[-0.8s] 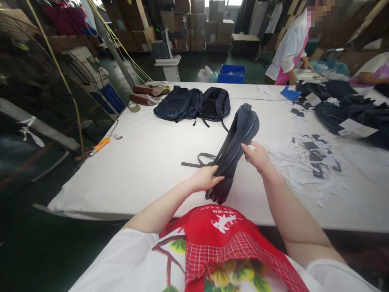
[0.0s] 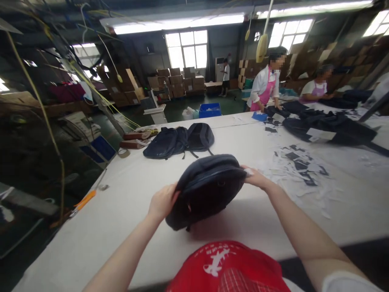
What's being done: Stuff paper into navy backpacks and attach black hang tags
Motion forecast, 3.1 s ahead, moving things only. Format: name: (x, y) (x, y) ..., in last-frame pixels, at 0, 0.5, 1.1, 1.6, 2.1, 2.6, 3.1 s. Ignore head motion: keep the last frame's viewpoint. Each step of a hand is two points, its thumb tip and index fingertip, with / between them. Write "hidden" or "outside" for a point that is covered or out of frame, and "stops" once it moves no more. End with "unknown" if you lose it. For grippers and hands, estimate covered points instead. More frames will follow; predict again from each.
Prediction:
navy backpack: (207, 191) (204, 173) (205, 177) (206, 196) (209, 199) (204, 203) (200, 214)
crumpled white paper: (249, 172) (239, 167) (227, 161) (207, 215) (211, 216) (229, 163) (221, 170)
left hand: (177, 189)/(177, 183) (210, 200)/(204, 193) (201, 191)/(199, 195) (204, 190)/(204, 195) (208, 192)/(208, 196) (198, 196)/(198, 200) (204, 193)/(202, 198)
right hand: (239, 177)/(237, 168) (217, 166)/(218, 166) (214, 163)/(220, 171) (201, 218)/(203, 213) (213, 213)/(212, 212) (231, 166)/(231, 166) (220, 173)/(218, 170)

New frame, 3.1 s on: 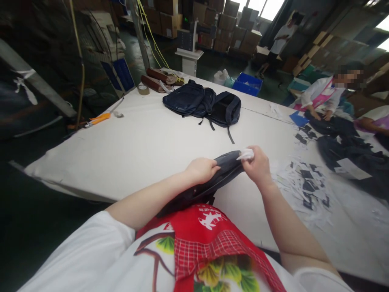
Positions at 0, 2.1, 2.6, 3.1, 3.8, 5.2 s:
navy backpack: (207, 183) (200, 179) (201, 183) (206, 189) (189, 175) (204, 186)
crumpled white paper: (246, 155) hidden hidden hidden (170, 162) hidden
left hand: (220, 168)/(213, 171) (242, 216)/(226, 210) (242, 212)/(226, 209) (218, 171)/(206, 176) (186, 169)/(187, 161) (189, 176)/(184, 180)

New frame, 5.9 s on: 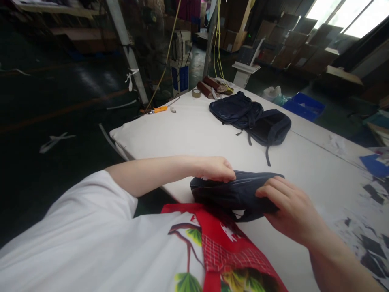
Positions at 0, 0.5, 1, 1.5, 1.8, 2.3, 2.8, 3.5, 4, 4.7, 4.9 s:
navy backpack: (236, 195) (239, 188) (252, 197) (256, 192) (260, 190) (269, 187) (284, 203) (352, 229) (356, 257) (317, 241) (301, 224)
crumpled white paper: (205, 178) hidden hidden hidden hidden (219, 171) (262, 193) (359, 241) hidden hidden hidden
left hand: (236, 181)/(225, 180) (242, 176)/(228, 180) (254, 194)/(243, 199) (227, 179)/(218, 184) (211, 177)/(205, 181) (230, 173)/(229, 157) (249, 173)/(255, 172) (379, 250)/(358, 224) (352, 243)/(350, 239) (328, 264)/(320, 271) (314, 259)/(306, 260)
right hand: (272, 203)/(260, 200) (283, 200)/(271, 194) (267, 205)/(271, 199) (296, 200)/(299, 203) (309, 193)/(313, 196) (303, 184)/(310, 186) (339, 237)/(332, 221) (348, 272)/(348, 265) (336, 284)/(310, 252) outside outside

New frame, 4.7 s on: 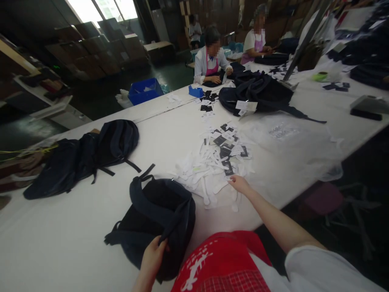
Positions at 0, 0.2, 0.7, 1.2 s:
navy backpack: (155, 225) (151, 217) (152, 217) (108, 243)
black hang tag: (228, 168) (228, 168) (230, 163) (197, 169)
left hand: (166, 235)/(166, 248) (168, 236)/(170, 241) (177, 240)/(177, 238) (190, 212)/(185, 189)
right hand: (229, 182)/(229, 181) (233, 168)/(234, 166) (232, 161)/(231, 162) (204, 179)/(203, 179)

